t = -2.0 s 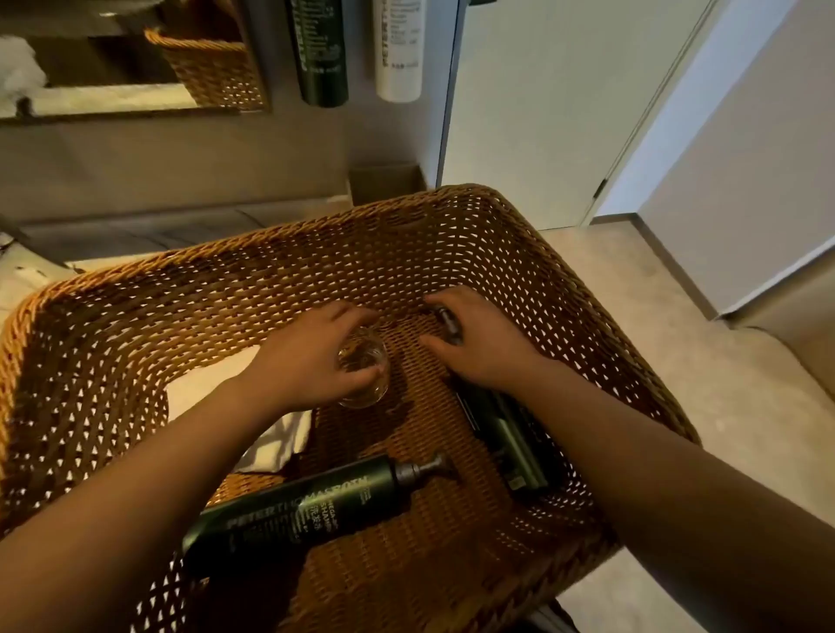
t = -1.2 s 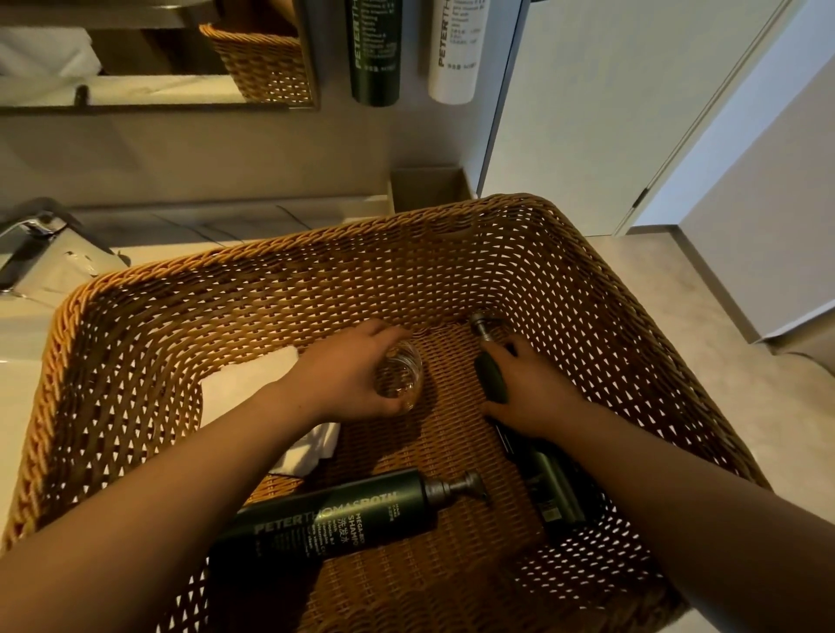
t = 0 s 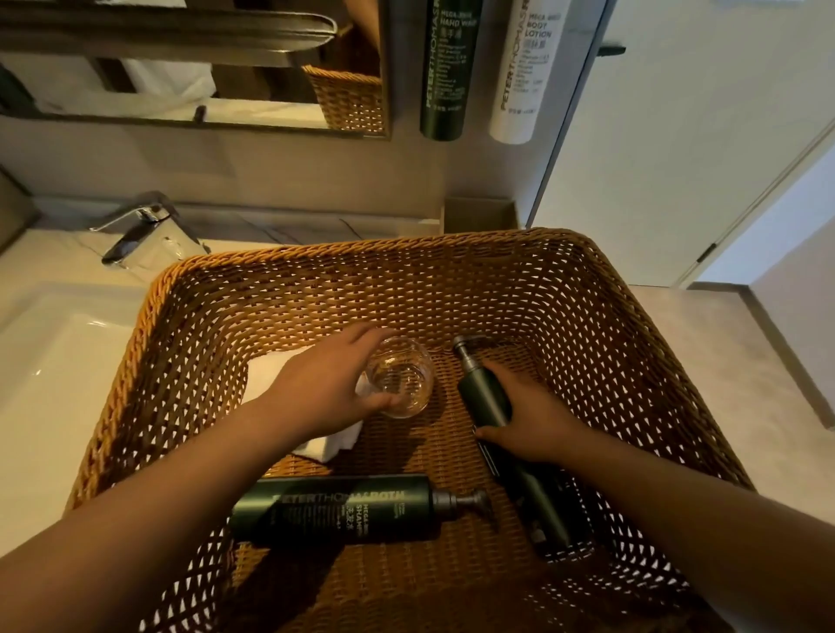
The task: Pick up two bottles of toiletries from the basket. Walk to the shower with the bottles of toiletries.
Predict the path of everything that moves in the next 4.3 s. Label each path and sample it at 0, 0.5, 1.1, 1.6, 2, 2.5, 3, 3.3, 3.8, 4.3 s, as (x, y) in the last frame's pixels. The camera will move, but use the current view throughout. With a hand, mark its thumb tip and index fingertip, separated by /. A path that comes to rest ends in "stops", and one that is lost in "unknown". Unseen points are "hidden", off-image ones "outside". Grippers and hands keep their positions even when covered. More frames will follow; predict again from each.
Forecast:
dark green shampoo pump bottle: (346, 509) (346, 509) (354, 510) (351, 488) (414, 455) (498, 426) outside hidden hidden hidden
dark green body cleanser pump bottle: (515, 454) (500, 449) (510, 444) (539, 422) (576, 444) (690, 469) hidden hidden hidden hidden
left hand: (400, 400)/(397, 323) (390, 478)/(411, 411) (400, 529)/(424, 468) (402, 479)/(421, 409) (456, 405)/(435, 329) (553, 361)/(471, 233) unknown
right hand: (475, 432)/(478, 350) (462, 419)/(473, 334) (472, 417)/(477, 333) (492, 388)/(501, 293) (517, 393)/(536, 281) (584, 377)/(639, 241) unknown

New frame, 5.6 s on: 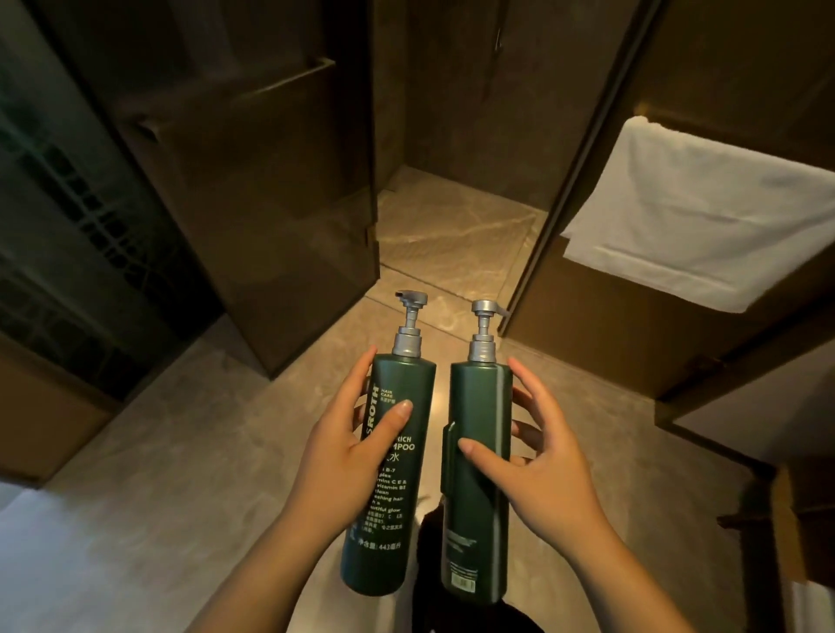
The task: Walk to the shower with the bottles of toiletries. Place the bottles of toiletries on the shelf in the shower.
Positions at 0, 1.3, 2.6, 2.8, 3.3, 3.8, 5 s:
dark green shampoo pump bottle: (389, 465) (406, 82) (459, 14) (453, 3) outside outside outside
dark green body cleanser pump bottle: (478, 472) (445, 66) outside outside outside outside outside
left hand: (406, 410)/(378, 341) (413, 61)/(401, 41) outside outside outside outside outside
right hand: (465, 444)/(514, 355) (438, 63)/(458, 24) outside outside outside outside outside

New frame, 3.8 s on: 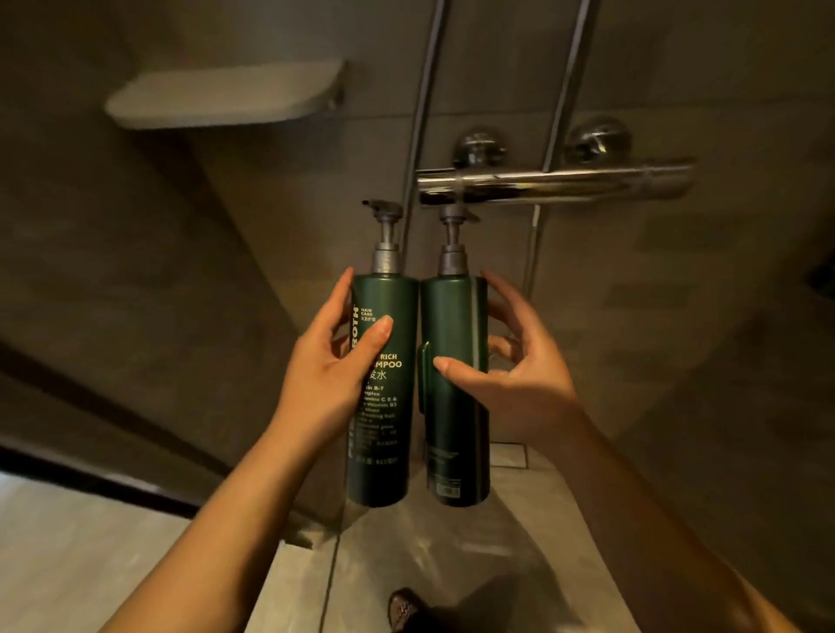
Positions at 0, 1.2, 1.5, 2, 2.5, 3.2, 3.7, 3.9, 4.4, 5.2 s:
dark green shampoo pump bottle: (382, 382) outside outside outside outside outside outside outside outside outside
dark green body cleanser pump bottle: (457, 382) outside outside outside outside outside outside outside outside outside
left hand: (391, 322)/(352, 259) outside outside outside outside outside outside outside (157, 3)/outside (181, 25)/outside
right hand: (440, 363)/(481, 270) outside outside outside outside outside outside outside outside (233, 13)/outside

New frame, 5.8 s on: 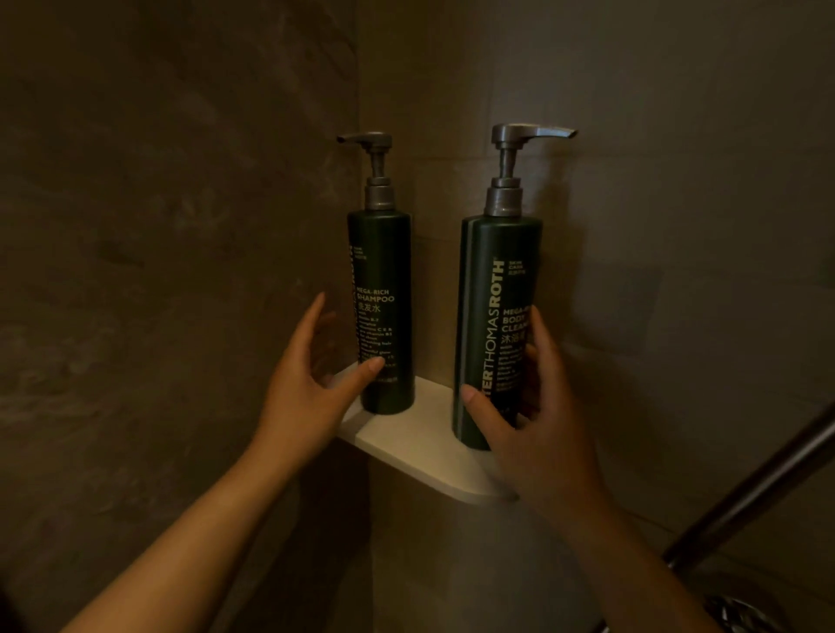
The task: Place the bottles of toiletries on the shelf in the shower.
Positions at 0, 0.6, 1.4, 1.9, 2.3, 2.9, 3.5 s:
dark green body cleanser pump bottle: (497, 326) (464, 322) (440, 311) stops
left hand: (376, 367)/(322, 283) (380, 356)/(346, 282) (387, 365)/(353, 295) (387, 363)/(351, 292) (387, 356)/(364, 287) (380, 359)/(356, 293) (387, 355)/(366, 291)
right hand: (461, 398)/(526, 302) (437, 407)/(488, 317) (407, 384)/(454, 310) (418, 382)/(457, 307) (409, 378)/(451, 309) (408, 373)/(458, 295) (409, 370)/(467, 296)

